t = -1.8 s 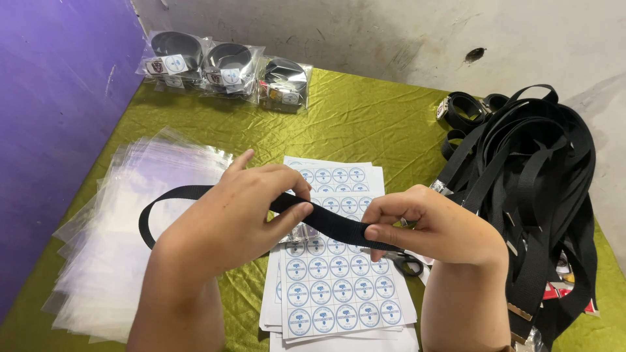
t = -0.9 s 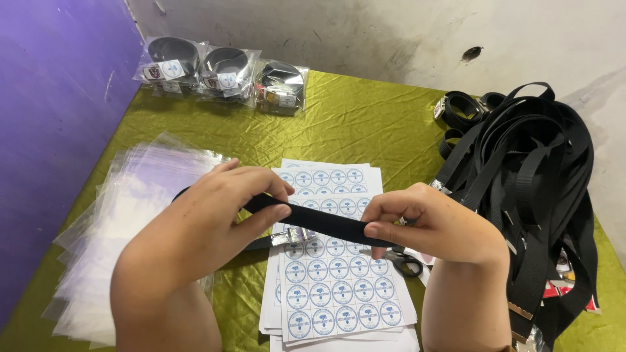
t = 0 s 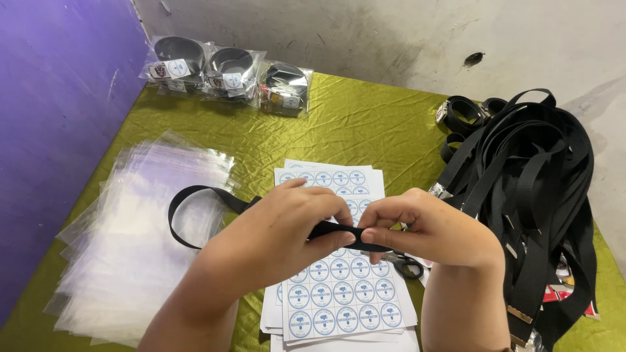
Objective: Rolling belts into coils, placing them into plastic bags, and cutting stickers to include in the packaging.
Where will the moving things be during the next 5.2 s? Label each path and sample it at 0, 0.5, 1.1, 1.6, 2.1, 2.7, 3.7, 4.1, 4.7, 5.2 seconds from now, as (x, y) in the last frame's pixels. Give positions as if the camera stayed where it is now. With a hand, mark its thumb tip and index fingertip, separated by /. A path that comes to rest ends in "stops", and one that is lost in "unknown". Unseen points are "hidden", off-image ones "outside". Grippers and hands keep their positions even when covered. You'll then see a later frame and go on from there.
black webbing belt with silver buckle: (321, 231) (330, 223) (330, 221) (331, 212) (337, 197) (336, 181) (255, 216) (284, 233) (292, 223) (309, 236)
left hand: (350, 237)/(338, 232) (316, 215)/(315, 219) (321, 222)/(316, 222) (355, 218)/(341, 214) (331, 199)/(326, 193) (326, 184)/(326, 186) (325, 241)/(325, 226) (270, 236)/(278, 225) (275, 220)/(283, 222) (300, 233)/(302, 233)
right hand: (363, 239)/(363, 247) (376, 233)/(376, 239) (382, 196)/(368, 203) (374, 202)/(350, 186) (384, 194)/(366, 179) (376, 179)/(361, 160) (340, 229)/(336, 220) (352, 222)/(346, 213) (352, 227)/(346, 214) (344, 227)/(336, 214)

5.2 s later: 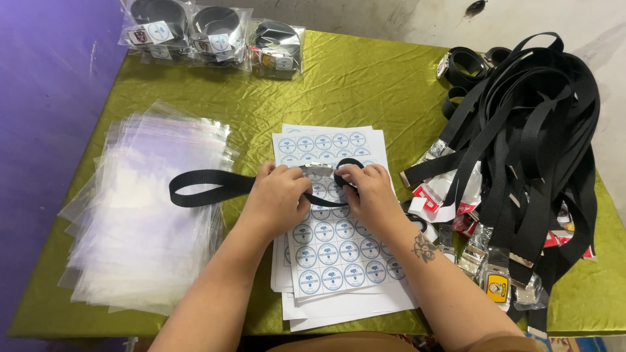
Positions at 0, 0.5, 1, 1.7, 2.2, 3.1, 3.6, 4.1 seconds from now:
black webbing belt with silver buckle: (313, 198) (311, 192) (322, 201) (329, 208) (331, 211) (333, 208) (332, 209) (318, 207)
left hand: (303, 196)/(305, 196) (304, 194)/(307, 179) (313, 204)/(330, 182) (323, 220)/(330, 200) (325, 218)/(332, 195) (318, 213)/(322, 193) (321, 209)/(320, 200) (323, 214)/(324, 182)
right hand: (347, 188)/(338, 174) (345, 197)/(336, 194) (348, 204)/(340, 208) (354, 201)/(348, 193) (350, 195)/(339, 190) (363, 186)/(358, 185) (348, 193)/(341, 193) (333, 209)/(320, 198)

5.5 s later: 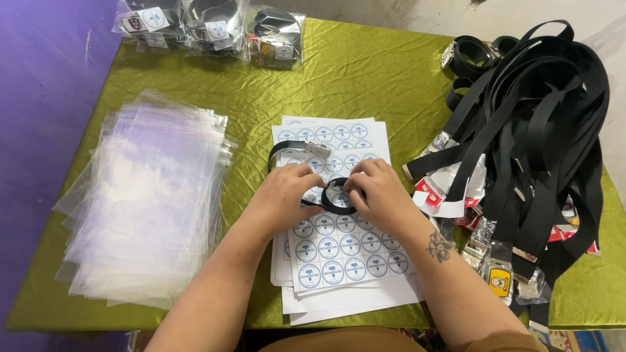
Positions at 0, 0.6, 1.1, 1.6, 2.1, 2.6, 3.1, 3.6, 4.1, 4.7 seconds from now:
black webbing belt with silver buckle: (331, 196) (330, 189) (332, 193) (336, 186) (332, 185) (331, 181) (326, 175) (327, 186) (336, 178) (338, 173)
left hand: (318, 211)/(321, 189) (315, 197)/(322, 185) (309, 189)/(321, 178) (316, 199)/(328, 195) (323, 203)/(333, 171) (305, 178)/(297, 156) (310, 175)/(312, 160) (310, 165)/(303, 173) (312, 188)/(318, 165) (317, 191)/(316, 177)
right hand: (350, 188)/(351, 192) (333, 208)/(334, 201) (345, 215)/(340, 209) (359, 196)/(353, 188) (344, 191)/(340, 185) (347, 199)/(334, 195) (342, 190)/(338, 186) (336, 207)/(345, 195) (364, 186)/(349, 181) (347, 197)/(353, 187)

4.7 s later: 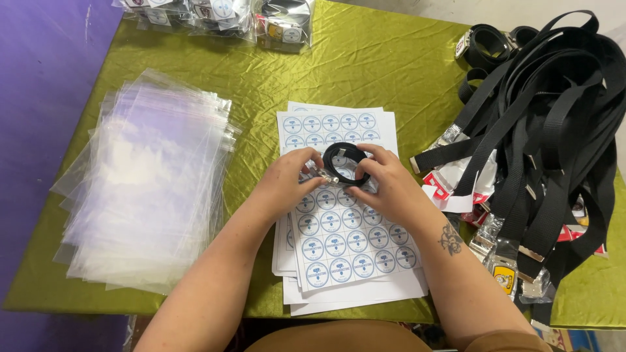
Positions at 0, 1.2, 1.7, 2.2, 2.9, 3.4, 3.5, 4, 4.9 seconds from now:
black webbing belt with silver buckle: (344, 164) (344, 164) (347, 159) (362, 154) (361, 145) (360, 150) (359, 150) (370, 132) (356, 146)
clear plastic bag: hidden (165, 163) (197, 86) (264, 150) (271, 139) (275, 126) (285, 117) (292, 104) (308, 106)
left hand: (322, 182)/(321, 168) (191, 123)/(155, 103) (195, 106)/(188, 78) (347, 167)/(324, 131) (314, 157)/(329, 145) (312, 164)/(321, 139) (307, 161)/(321, 136) (304, 144)/(310, 125) (339, 168)/(354, 143)
right hand: (352, 189)/(359, 180) (349, 183)/(357, 179) (353, 176)/(361, 174) (359, 173)/(369, 166) (364, 164)/(372, 160) (362, 168)/(369, 161) (363, 166)/(368, 158) (375, 151)/(380, 135) (354, 165)/(360, 153)

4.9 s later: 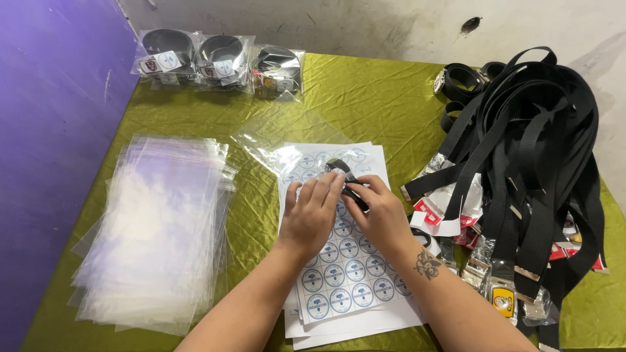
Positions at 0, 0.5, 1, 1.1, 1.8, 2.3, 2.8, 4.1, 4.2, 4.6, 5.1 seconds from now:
black webbing belt with silver buckle: (345, 179) (351, 173) (337, 181) (336, 184) (321, 180) (333, 173) (332, 184) (333, 177) (329, 176) (330, 174) (313, 166)
clear plastic bag: (298, 147) (305, 145) (287, 137) (292, 156) (301, 163) (334, 166) (332, 176) (343, 189) (340, 187) (341, 186) (330, 183)
left hand: (330, 200)/(342, 177) (338, 206)/(354, 193) (271, 170)/(295, 156) (286, 173)/(314, 163) (302, 177)/(314, 165) (337, 196)/(357, 191) (266, 176)/(316, 159) (303, 180)/(328, 167) (299, 177)/(325, 165) (311, 179)/(332, 172) (288, 167)/(306, 161)
right hand: (344, 196)/(350, 186) (353, 193)/(381, 162) (339, 200)/(346, 178) (336, 203)/(352, 170) (336, 205)/(328, 193) (346, 199)/(342, 191) (328, 212)/(341, 200) (327, 212)/(329, 194) (324, 213)/(329, 194) (327, 212)/(326, 191) (324, 218)/(336, 172)

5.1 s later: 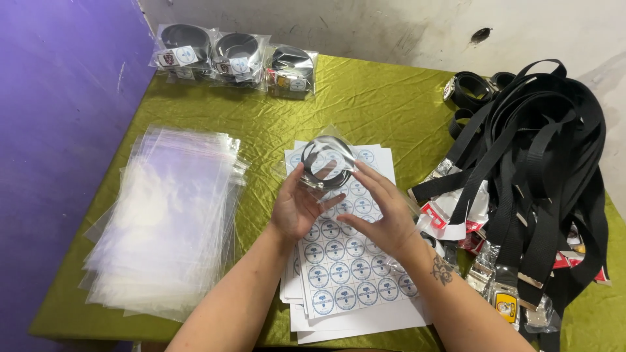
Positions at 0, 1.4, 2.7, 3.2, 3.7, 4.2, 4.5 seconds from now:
black webbing belt with silver buckle: (327, 164) (332, 149) stops
clear plastic bag: (342, 181) (357, 150) stops
sheet of round blue stickers: (352, 242) (352, 242) (347, 220) (347, 205) (322, 173) (293, 179) (280, 192)
left hand: (302, 164)/(318, 159) (317, 189)/(317, 179) (300, 189)/(290, 178) (293, 161)/(289, 201) (309, 191)/(310, 170) (260, 181)/(253, 161) (237, 193)/(227, 172)
right hand: (336, 215)/(351, 170) (432, 234)/(424, 229) (347, 281)/(343, 280) (379, 250)/(396, 248) (363, 231)/(348, 223) (364, 276)/(363, 255) (370, 266)/(374, 263)

